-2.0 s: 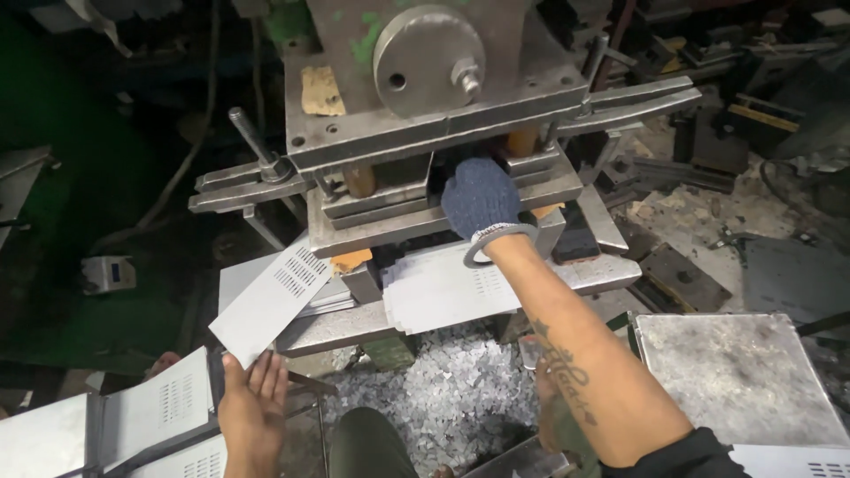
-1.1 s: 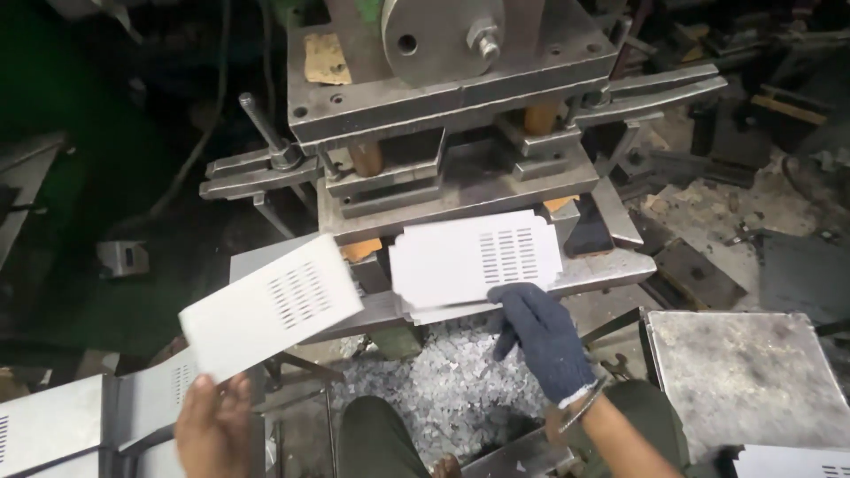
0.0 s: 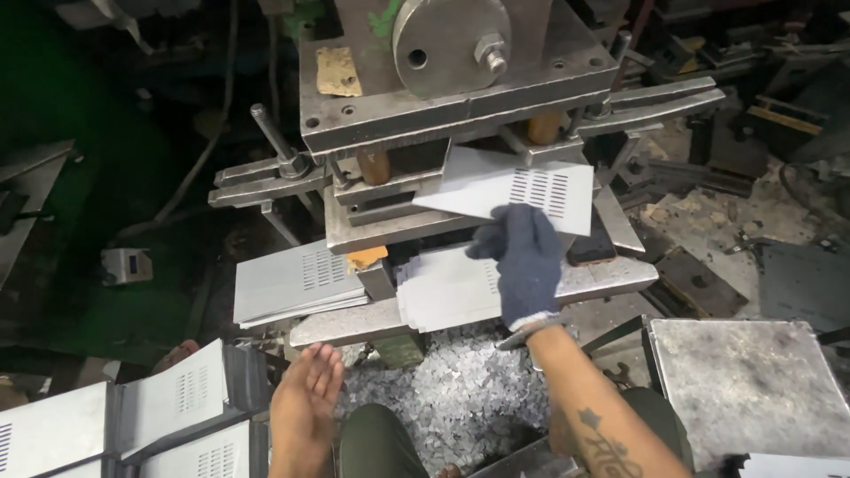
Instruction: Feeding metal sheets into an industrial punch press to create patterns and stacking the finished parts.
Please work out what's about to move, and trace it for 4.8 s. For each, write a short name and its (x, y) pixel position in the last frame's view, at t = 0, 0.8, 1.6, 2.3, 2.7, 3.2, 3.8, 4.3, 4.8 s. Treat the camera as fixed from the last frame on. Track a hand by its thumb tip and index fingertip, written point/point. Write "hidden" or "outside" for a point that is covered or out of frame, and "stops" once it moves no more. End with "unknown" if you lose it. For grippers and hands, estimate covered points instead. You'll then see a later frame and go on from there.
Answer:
slotted metal sheet: (511, 190) (452, 174) (439, 181) (491, 166) hidden hidden hidden (476, 233) (473, 281)
left hand: (304, 355)/(318, 348) (304, 377)/(318, 371) (326, 381)/(339, 373) (317, 402)/(330, 395) (325, 398)/(335, 389) (251, 343)/(255, 339) (224, 317)/(227, 319) (275, 349)/(275, 349) (455, 340)/(467, 331)
right hand: (510, 209)/(488, 217) (488, 181)/(470, 203) (470, 185)/(469, 181) (466, 206)/(459, 215) (463, 179)/(472, 186) (464, 181)/(472, 185) (471, 177)/(477, 181) (504, 266)/(487, 277) (482, 330)/(488, 313)

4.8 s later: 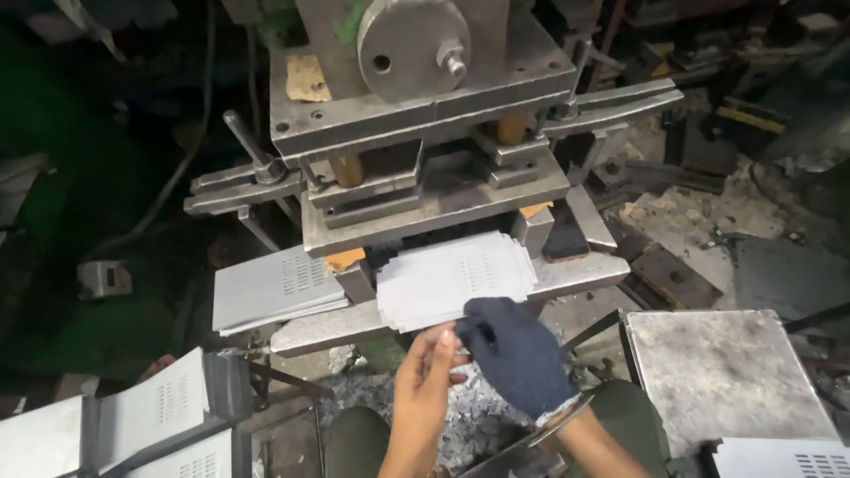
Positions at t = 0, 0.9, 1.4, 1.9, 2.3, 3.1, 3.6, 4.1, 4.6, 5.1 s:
slotted metal sheet: (276, 285) (276, 285) (276, 285) (259, 295) (310, 297) hidden hidden hidden (453, 203) (470, 255)
left hand: (444, 338)/(456, 330) (382, 316)/(388, 329) (299, 300)/(292, 311) (185, 338)/(196, 340) (236, 355)/(244, 352) (355, 361)/(370, 353) (349, 401)/(360, 393) (331, 414)/(338, 409) (321, 424)/(329, 419) (287, 383)/(296, 381)
right hand: (470, 327)/(476, 311) (461, 399)/(446, 361) unknown

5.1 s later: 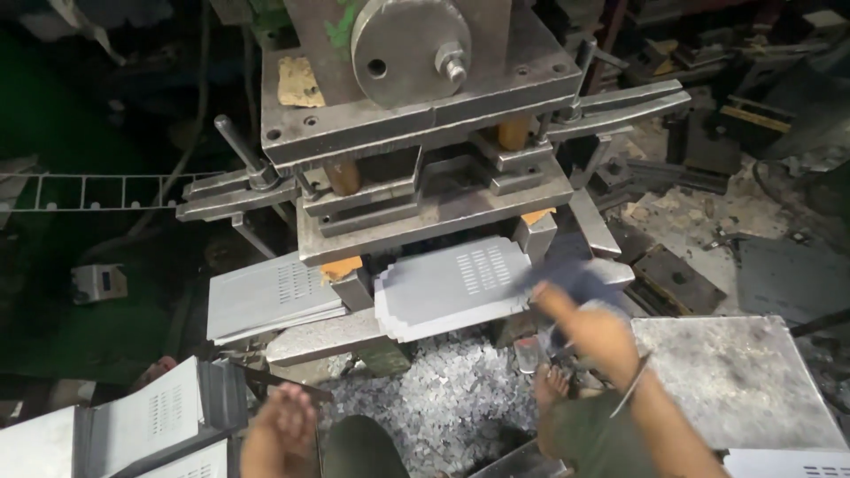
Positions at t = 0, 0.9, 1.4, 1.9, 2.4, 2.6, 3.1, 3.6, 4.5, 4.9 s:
slotted metal sheet: (272, 293) (272, 293) (248, 296) (354, 278) (483, 185) (484, 176) stops
left hand: (277, 391)/(287, 390) (208, 326)/(209, 330) (175, 333)/(177, 338) (262, 344)/(280, 336) (347, 254)/(365, 247) (351, 322)/(368, 318) (367, 413)/(373, 411) (363, 419)/(369, 413) stops
right hand: (551, 311)/(546, 285) (593, 220)/(612, 226) (602, 284)/(600, 273) (480, 364)/(477, 346) (425, 210)/(426, 207) (429, 210)/(435, 209) (481, 261)/(476, 272) (598, 237)/(605, 230) (592, 243)/(598, 227) (608, 222)/(613, 213)

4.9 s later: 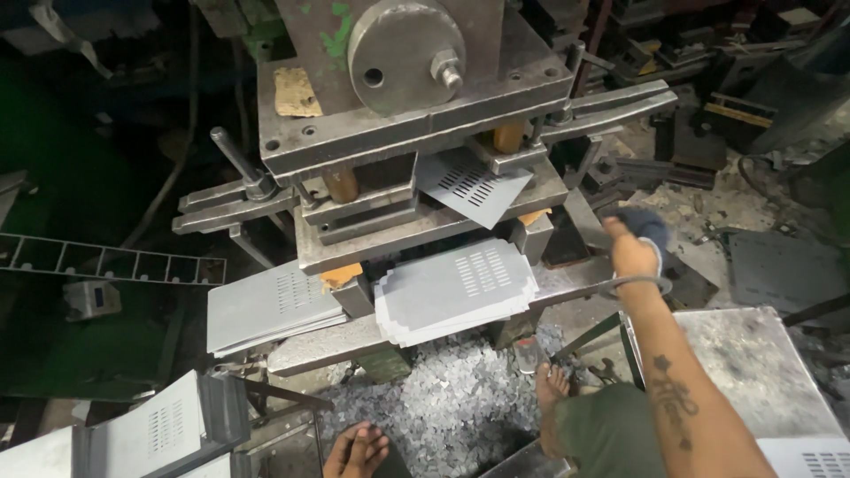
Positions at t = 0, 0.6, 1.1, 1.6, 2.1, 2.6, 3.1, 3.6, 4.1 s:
slotted metal sheet: (474, 186) (472, 183) (454, 179) hidden hidden hidden hidden (439, 271) (414, 296)
left hand: (361, 434)/(366, 426) (361, 428)/(365, 423) (361, 428)/(365, 421) (362, 430)/(365, 422) (361, 429)/(366, 422) (361, 425)/(365, 417) (362, 425)/(365, 418) (358, 425)/(362, 419) (442, 416)/(442, 402)
right hand: (598, 224)/(603, 215) (488, 205)/(483, 214) (495, 196)/(485, 202) (438, 206)/(431, 195) (442, 204)/(433, 192) (442, 201)/(438, 193) (448, 199)/(445, 189) (487, 314)/(471, 279) (477, 315)/(473, 300)

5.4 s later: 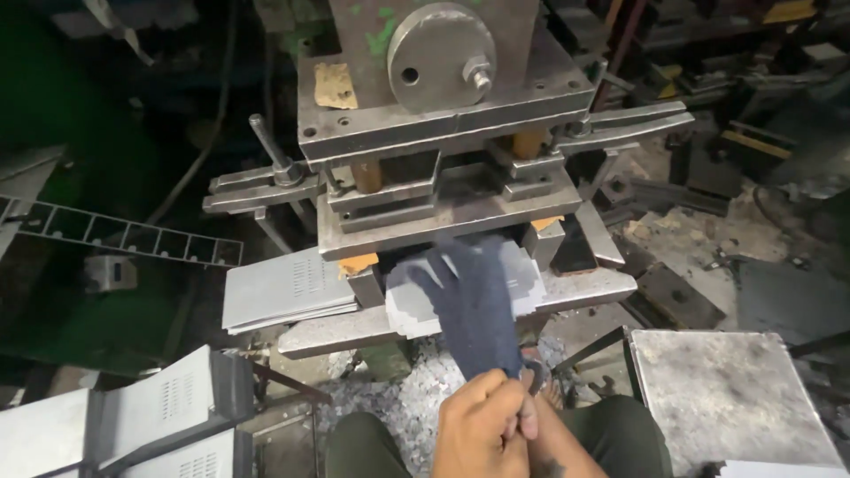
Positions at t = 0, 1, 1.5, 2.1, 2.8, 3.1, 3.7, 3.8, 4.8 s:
stack of notched metal sheets: (432, 313) (432, 313) (432, 313) (432, 313) (488, 292) (490, 289) (503, 322) (505, 330) (474, 274)
left hand: (506, 429)/(513, 426) (347, 334)/(348, 349) (233, 326)/(230, 325) (225, 323)/(212, 333) (487, 248)/(450, 215) (489, 254)/(453, 239) (483, 304)/(447, 315) (480, 332)/(449, 333) (467, 310)/(431, 255)
right hand: (485, 254)/(461, 242) (517, 249)/(473, 254) (461, 274)/(459, 273) (464, 270)/(461, 273) (523, 326)/(492, 328) (499, 298)/(471, 292) (509, 323)/(487, 307) (512, 333)/(490, 321) (483, 313)/(481, 270)

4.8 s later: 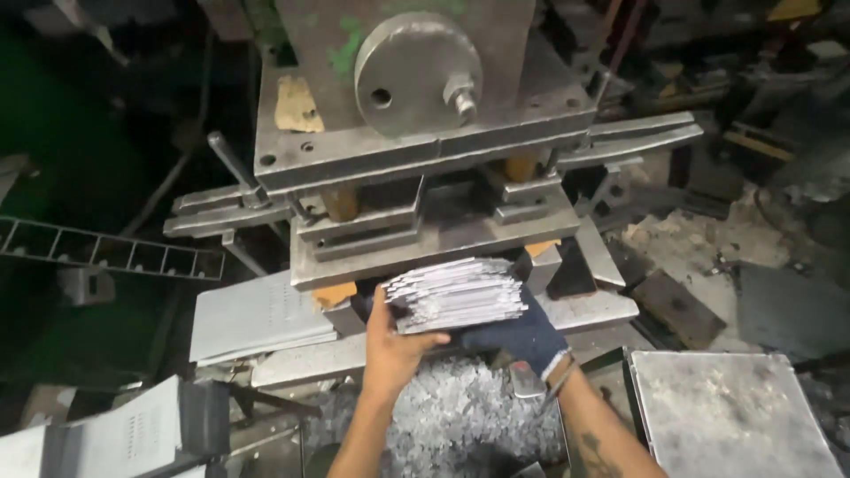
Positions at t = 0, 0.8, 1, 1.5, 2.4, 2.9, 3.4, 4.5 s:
stack of notched metal sheets: (454, 297) (460, 266) (464, 272) (462, 267) (472, 281) (450, 266) (451, 260) (467, 258)
left hand: (450, 327)/(412, 268) (453, 324)/(417, 260) (459, 324)/(414, 262) (449, 305)/(404, 268) (475, 321)/(422, 267) (451, 300)/(429, 268) (443, 320)/(401, 261) (466, 294)/(427, 261)
right hand: (468, 329)/(466, 282) (484, 318)/(483, 290) (484, 327)/(474, 302) (490, 302)/(479, 295) (481, 306)/(476, 274) (456, 293)/(471, 265) (485, 304)/(476, 297) (482, 295)/(483, 297)

